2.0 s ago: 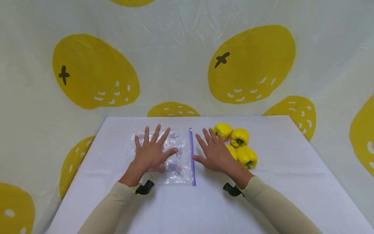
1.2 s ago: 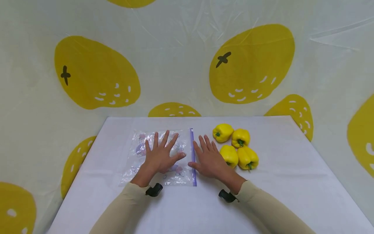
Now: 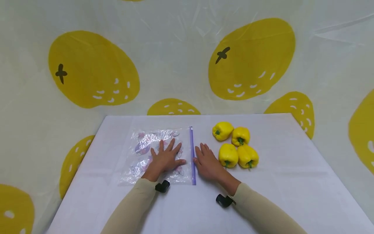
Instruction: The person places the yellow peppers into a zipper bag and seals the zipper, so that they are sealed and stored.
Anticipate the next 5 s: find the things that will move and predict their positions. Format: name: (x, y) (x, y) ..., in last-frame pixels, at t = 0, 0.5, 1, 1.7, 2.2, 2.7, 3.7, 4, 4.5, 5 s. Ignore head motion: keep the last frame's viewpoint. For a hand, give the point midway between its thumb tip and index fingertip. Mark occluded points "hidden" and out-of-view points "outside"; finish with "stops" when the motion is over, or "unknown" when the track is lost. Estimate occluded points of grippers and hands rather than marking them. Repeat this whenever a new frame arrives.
yellow bell pepper: (228, 155) (228, 155) (228, 155) (228, 155) (228, 155) (228, 155) (227, 154) (226, 154) (222, 153) (221, 151)
left hand: (186, 153) (188, 151) (196, 149) (188, 153) (184, 154) (184, 154) unknown
right hand: (199, 154) (195, 157) (196, 159) (194, 157) (194, 156) (198, 149) (230, 146) (228, 149) stops

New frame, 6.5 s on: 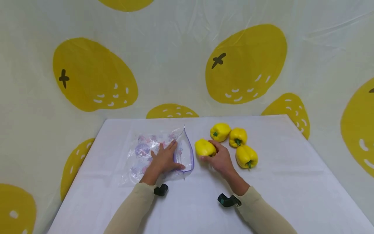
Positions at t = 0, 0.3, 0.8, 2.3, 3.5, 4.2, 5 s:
yellow bell pepper: (205, 149) (202, 148) (198, 146) (189, 144) (184, 143) (182, 142) (180, 140)
right hand: (210, 148) (207, 148) (203, 146) (194, 144) (189, 141) (188, 141) (186, 141)

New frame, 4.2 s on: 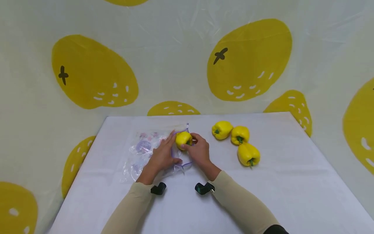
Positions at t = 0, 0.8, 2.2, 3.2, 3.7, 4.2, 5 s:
yellow bell pepper: (184, 140) (182, 138) (172, 133) (177, 137) stops
right hand: (190, 140) (188, 139) (182, 138) (211, 130) (227, 128) (248, 134) (250, 154)

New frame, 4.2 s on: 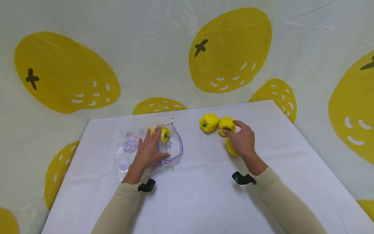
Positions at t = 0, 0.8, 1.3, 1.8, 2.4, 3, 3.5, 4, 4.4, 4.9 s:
yellow bell pepper: (233, 147) (232, 143) (225, 143) (213, 142) (196, 141) (182, 141) (176, 140) (175, 138) (173, 137) (172, 136)
right hand: (234, 126) (237, 145) (230, 143) (217, 142) (200, 140) (186, 139) (181, 140) (179, 137) stops

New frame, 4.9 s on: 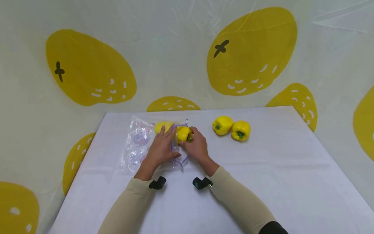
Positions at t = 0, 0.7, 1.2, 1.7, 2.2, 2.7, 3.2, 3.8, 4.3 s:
yellow bell pepper: (184, 135) (182, 133) (180, 132) (177, 132) (174, 131) (171, 131) (164, 130) (161, 128) (161, 128)
right hand: (189, 135) (186, 135) (184, 134) (183, 133) (181, 132) (180, 132) (177, 131) (178, 130) (204, 123)

